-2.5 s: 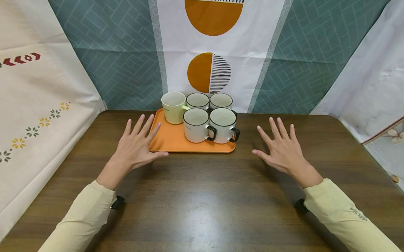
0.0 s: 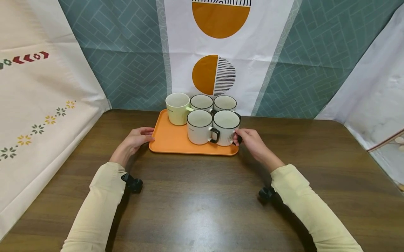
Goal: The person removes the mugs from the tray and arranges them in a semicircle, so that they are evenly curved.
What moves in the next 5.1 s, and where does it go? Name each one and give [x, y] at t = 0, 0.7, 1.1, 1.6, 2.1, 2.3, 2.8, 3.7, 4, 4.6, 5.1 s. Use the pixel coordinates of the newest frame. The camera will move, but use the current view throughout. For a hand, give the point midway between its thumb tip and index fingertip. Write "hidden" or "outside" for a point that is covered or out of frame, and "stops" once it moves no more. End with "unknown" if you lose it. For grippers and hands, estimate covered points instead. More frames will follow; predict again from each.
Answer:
white mug with black rim and handle: [227, 128] [226, 128] [227, 129] [228, 128] [239, 121] [245, 113] [256, 100] [260, 113] [258, 113] stops
right hand: [233, 134] [237, 134] [238, 133] [241, 132] [258, 124] [265, 117] [278, 102] [274, 114] [272, 115] [269, 116] [267, 117]

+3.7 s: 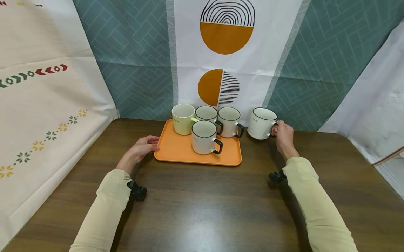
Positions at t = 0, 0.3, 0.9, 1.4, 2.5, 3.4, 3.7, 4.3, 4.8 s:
right hand: [277, 125] [274, 125] [271, 126] [269, 127] [257, 125] [216, 141] [212, 142] [215, 141] [220, 142]

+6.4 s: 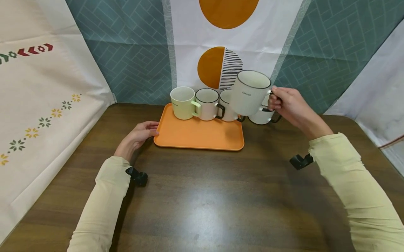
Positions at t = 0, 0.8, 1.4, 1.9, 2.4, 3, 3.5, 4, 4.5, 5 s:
white mug with black rim and handle: [250, 93] [299, 81] [299, 101] [292, 111] [289, 114] stops
right hand: [273, 94] [316, 86] [313, 105] [303, 115] [299, 119] [297, 120] [295, 121] [302, 117] [295, 104] [249, 113]

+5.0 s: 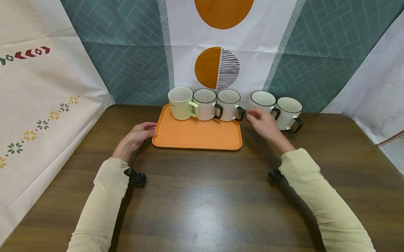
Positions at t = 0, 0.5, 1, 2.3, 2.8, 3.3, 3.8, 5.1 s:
white mug with black rim and handle: [228, 105] [228, 105] [228, 105] [229, 106] [244, 97] [283, 84] [320, 93] [314, 127]
right hand: [247, 113] [239, 108] [234, 109] [240, 108] [260, 98] [305, 87] [341, 100] [328, 134]

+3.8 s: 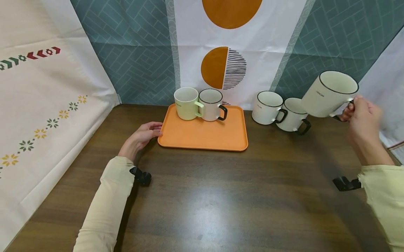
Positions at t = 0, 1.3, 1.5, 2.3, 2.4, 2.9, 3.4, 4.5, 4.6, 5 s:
white mug with black rim and handle: [330, 94] [323, 129] [321, 130] [312, 132] stops
right hand: [352, 101] [337, 136] [334, 138] [320, 142] [320, 141] [318, 143] [320, 143] [266, 105] [257, 106] [233, 108]

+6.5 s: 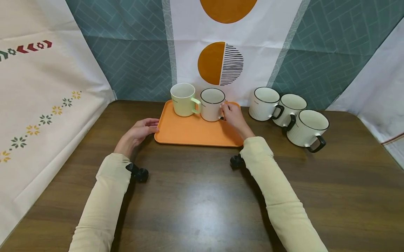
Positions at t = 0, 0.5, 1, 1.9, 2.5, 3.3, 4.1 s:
white mug with black rim and handle: [212, 104] [217, 108] [224, 102] [257, 119] [282, 138] [299, 146] [303, 147]
right hand: [220, 108] [227, 111] [236, 106] [272, 126] [298, 146] [317, 157] [320, 159]

